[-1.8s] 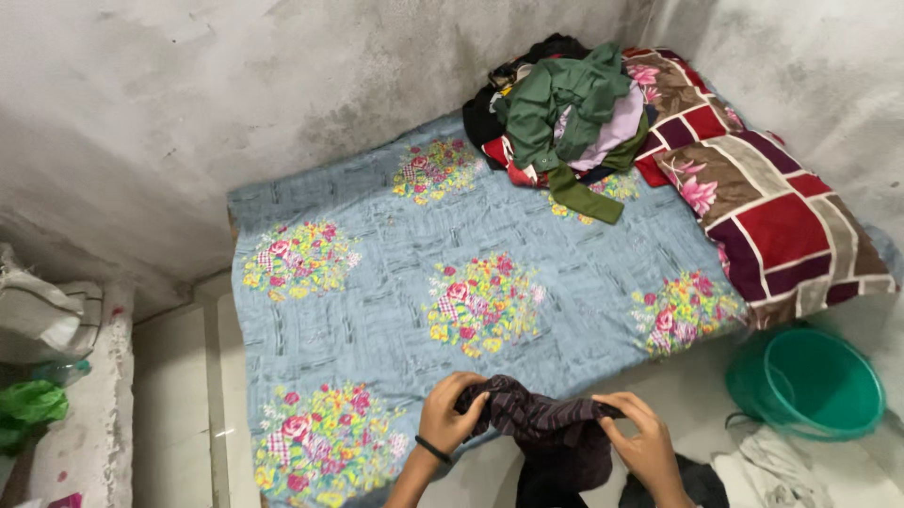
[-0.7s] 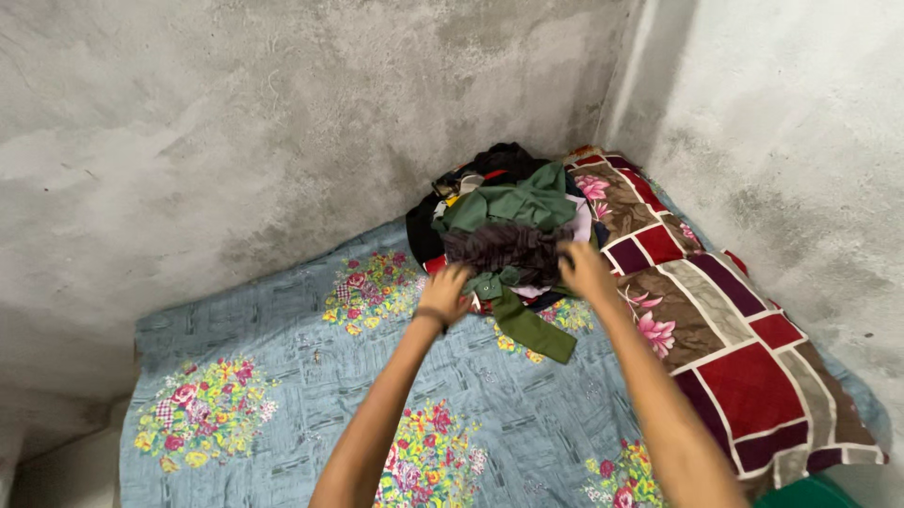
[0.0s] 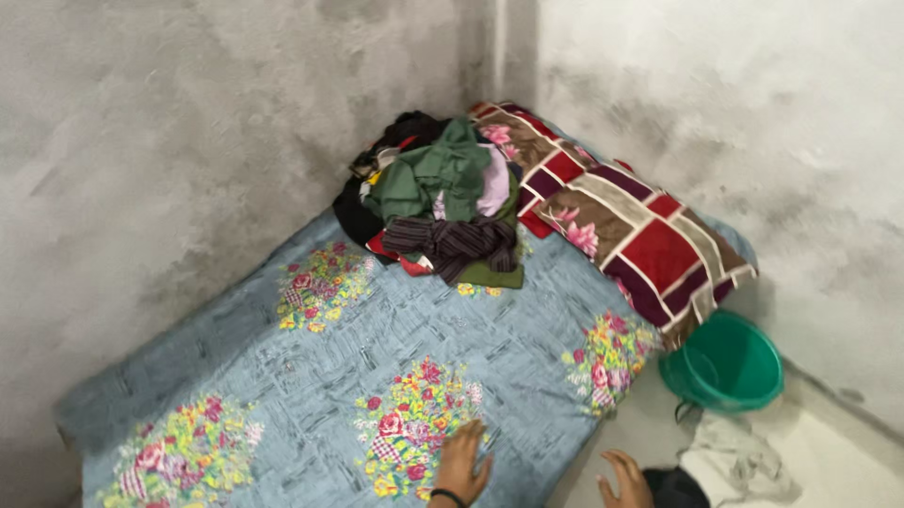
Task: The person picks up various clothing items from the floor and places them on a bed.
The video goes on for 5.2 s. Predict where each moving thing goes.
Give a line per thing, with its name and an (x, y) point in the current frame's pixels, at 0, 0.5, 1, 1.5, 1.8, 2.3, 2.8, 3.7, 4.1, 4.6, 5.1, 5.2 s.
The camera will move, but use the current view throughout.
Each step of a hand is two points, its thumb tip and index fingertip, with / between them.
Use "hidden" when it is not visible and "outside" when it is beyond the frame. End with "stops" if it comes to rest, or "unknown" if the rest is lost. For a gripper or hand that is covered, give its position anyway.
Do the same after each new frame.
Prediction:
off-white garment: (734, 459) (734, 459) (734, 459) (734, 459) (734, 459) (734, 459) (734, 459) (734, 459) (729, 487) outside outside (891, 471)
left hand: (490, 455)/(482, 423) outside/(552, 481) outside outside outside outside (767, 482)/(784, 461) (705, 454)/(733, 439) (701, 470)/(707, 461) (785, 492)/(794, 483) (901, 483)/(899, 447) (881, 470)/(874, 431)
right hand: (595, 471)/(599, 443) outside outside outside outside outside outside (748, 488)/(797, 496) outside outside outside outside

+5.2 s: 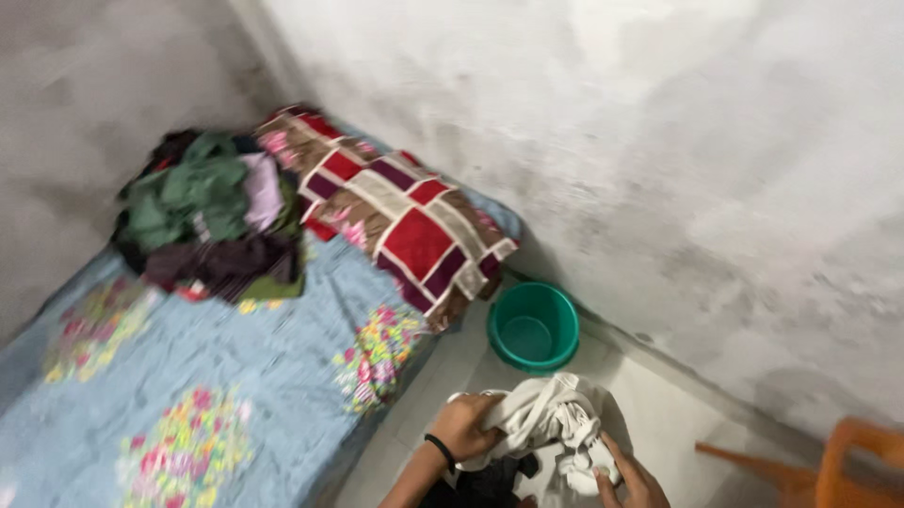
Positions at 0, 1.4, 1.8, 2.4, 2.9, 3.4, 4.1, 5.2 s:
off-white garment: (548, 423) (189, 236) (142, 148) (198, 203) (198, 203) hidden hidden hidden
left hand: (499, 432)/(503, 396) (66, 257)/(20, 235) (44, 138)/(1, 100) (200, 289)/(166, 267) (191, 433)/(147, 438) outside outside outside
right hand: (600, 467)/(605, 432) (216, 201)/(213, 175) (142, 95)/(126, 69) (206, 220)/(186, 192) (213, 307)/(192, 284) outside outside outside

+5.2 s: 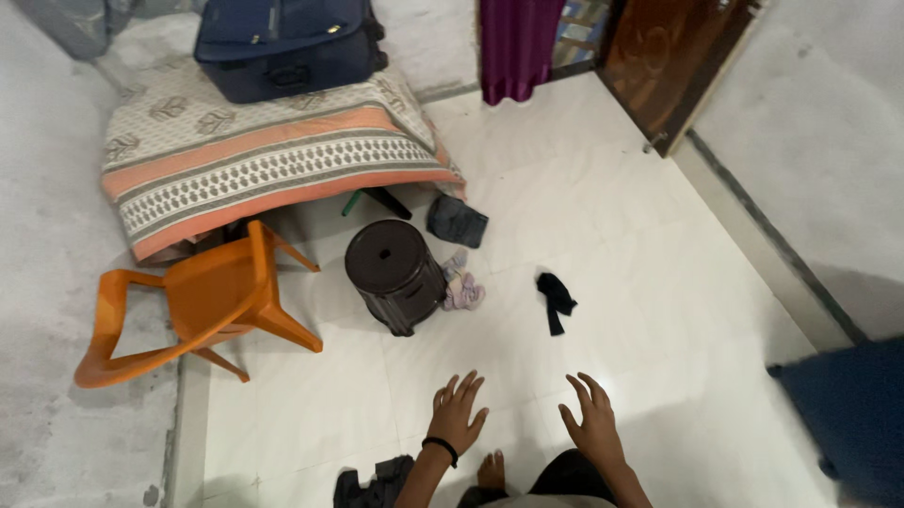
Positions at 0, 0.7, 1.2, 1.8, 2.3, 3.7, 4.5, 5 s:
gray denim jeans: (458, 222) (458, 222) (458, 222) (458, 222) (458, 222) (500, 184) (568, 122) (597, 183)
left hand: (484, 411)/(479, 379) (511, 303)/(501, 281) (484, 258)/(472, 240) (457, 233)/(454, 218) (455, 243)/(439, 228) (491, 174)/(489, 186) (555, 118)/(559, 127) (593, 162)/(595, 173)
right hand: (560, 407)/(569, 376) (586, 314)/(588, 287) (559, 268)/(563, 244) (499, 212)/(505, 194) (490, 227)/(494, 208) (513, 206)/(517, 183) (551, 155)/(587, 118) (570, 218)/(610, 205)

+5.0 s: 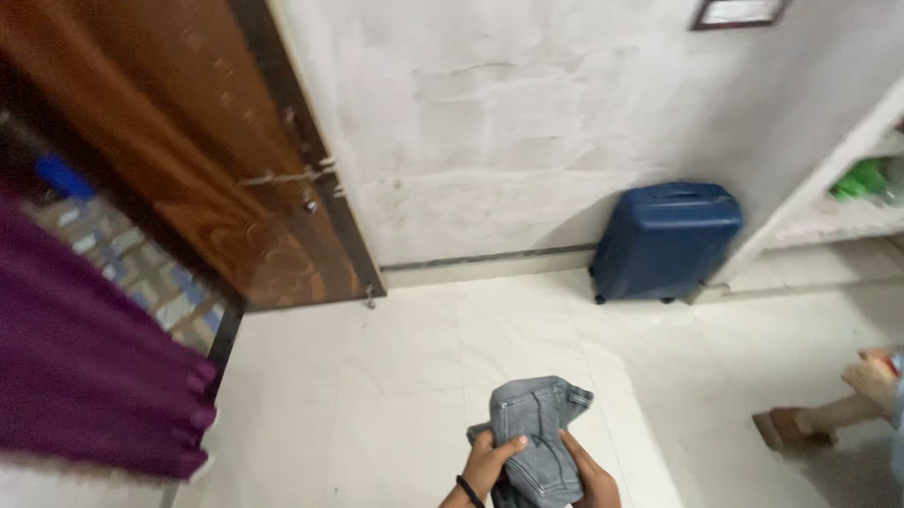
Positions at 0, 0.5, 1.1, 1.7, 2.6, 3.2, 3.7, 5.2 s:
gray denim jeans: (534, 435) (687, 481) outside outside hidden hidden hidden hidden
left hand: (521, 437)/(523, 434) (672, 477)/(672, 482) outside outside unknown
right hand: (559, 480)/(562, 429) outside/(747, 488) outside outside unknown

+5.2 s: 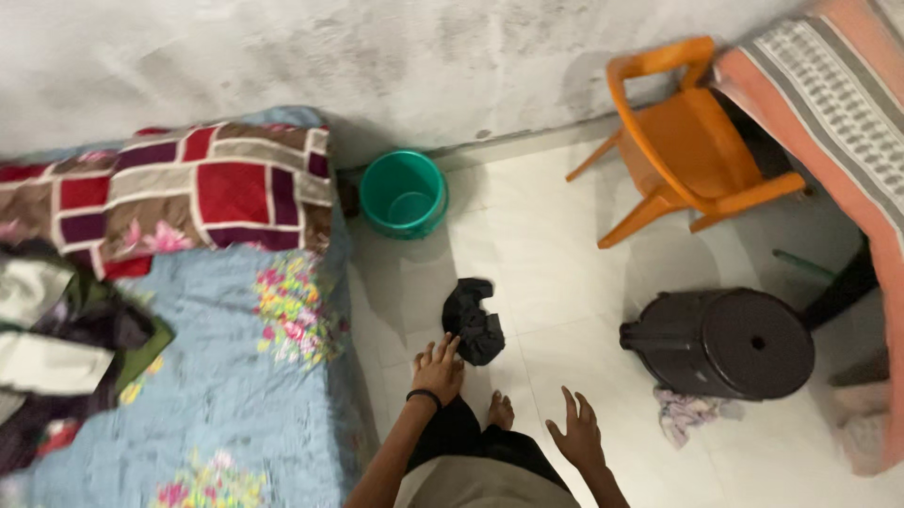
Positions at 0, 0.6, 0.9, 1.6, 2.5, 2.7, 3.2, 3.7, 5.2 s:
charcoal garment: (473, 322) (473, 322) (473, 322) (473, 334) (394, 327) (348, 330) (209, 361) outside hidden
left hand: (461, 368)/(455, 337) (465, 343)/(461, 326) (460, 338)/(465, 314) (462, 337)/(457, 335) (398, 372)/(392, 352) (351, 379)/(338, 357) (230, 405)/(169, 398) outside outside
right hand: (543, 418)/(563, 380) (484, 375)/(499, 347) (477, 359)/(488, 329) (485, 361)/(488, 365) (410, 362)/(415, 328) (383, 340)/(374, 312) (231, 346)/(209, 322) outside (368, 488)/outside

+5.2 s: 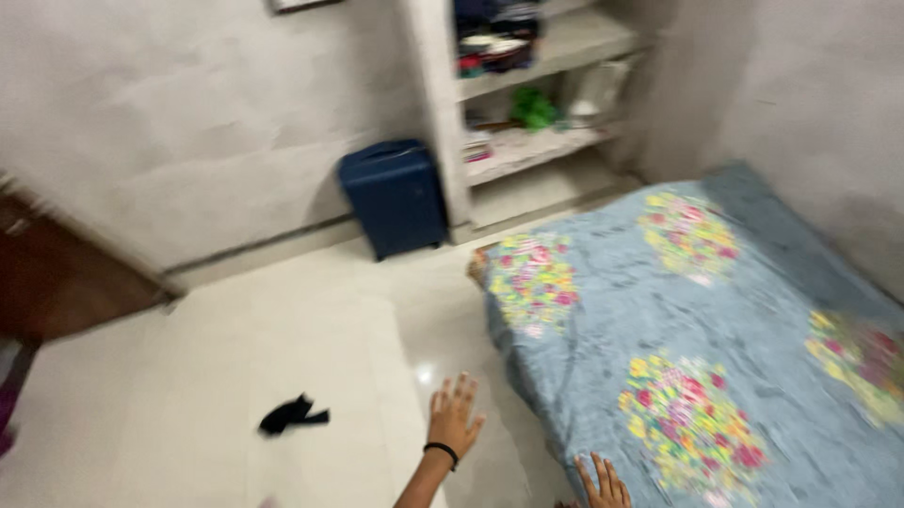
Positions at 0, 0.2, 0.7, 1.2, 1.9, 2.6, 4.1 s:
small black garment: (291, 415) (291, 415) (291, 415) (291, 415) (291, 415) (298, 426) (167, 334)
left hand: (482, 415)/(472, 379) (411, 450)/(392, 418) (355, 477)/(326, 465) (305, 469)/(276, 472) (222, 447)/(201, 434) (292, 446)/(273, 426) (122, 336)/(120, 342)
right hand: (560, 486)/(570, 440) (519, 458)/(516, 411) (404, 401)/(379, 369) (365, 396)/(337, 375) (257, 388)/(245, 363) (309, 430)/(292, 410) (181, 306)/(191, 307)

